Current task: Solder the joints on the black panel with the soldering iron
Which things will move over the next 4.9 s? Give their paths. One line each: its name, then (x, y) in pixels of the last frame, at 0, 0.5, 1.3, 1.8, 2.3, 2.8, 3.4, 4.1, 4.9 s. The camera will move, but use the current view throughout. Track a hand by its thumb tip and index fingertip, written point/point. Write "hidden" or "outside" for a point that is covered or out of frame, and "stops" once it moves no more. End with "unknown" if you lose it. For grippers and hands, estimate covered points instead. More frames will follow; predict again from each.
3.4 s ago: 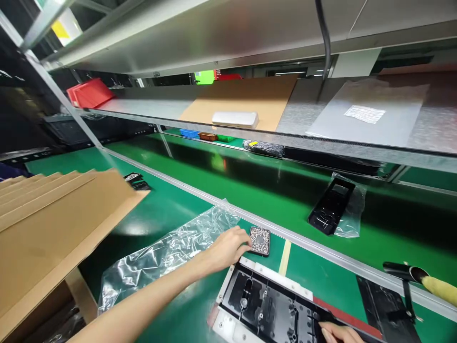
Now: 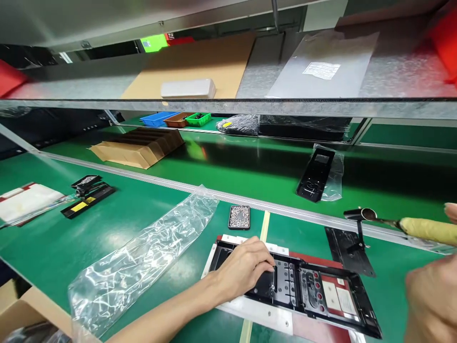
yellow-handled soldering iron: hidden hidden (308, 283) (288, 283) (283, 281) stops
left hand: (272, 264)/(275, 270) (275, 265)/(277, 271) (270, 270)/(273, 269) (222, 225)/(224, 223) (223, 226)/(226, 224) (224, 228)/(227, 225) (229, 235)/(234, 233) stops

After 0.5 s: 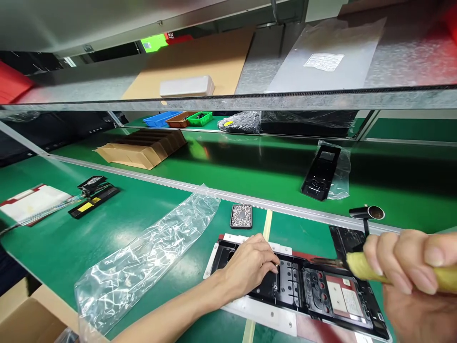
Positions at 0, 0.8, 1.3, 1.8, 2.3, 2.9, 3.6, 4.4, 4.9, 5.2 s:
yellow-handled soldering iron: hidden (312, 284) (291, 283) (286, 281) stops
left hand: (278, 264)/(280, 270) (272, 269)/(276, 268) (223, 224)/(226, 222) (225, 225)/(227, 223) (226, 227)/(229, 224) (230, 233)/(235, 232) (232, 233)/(237, 234) stops

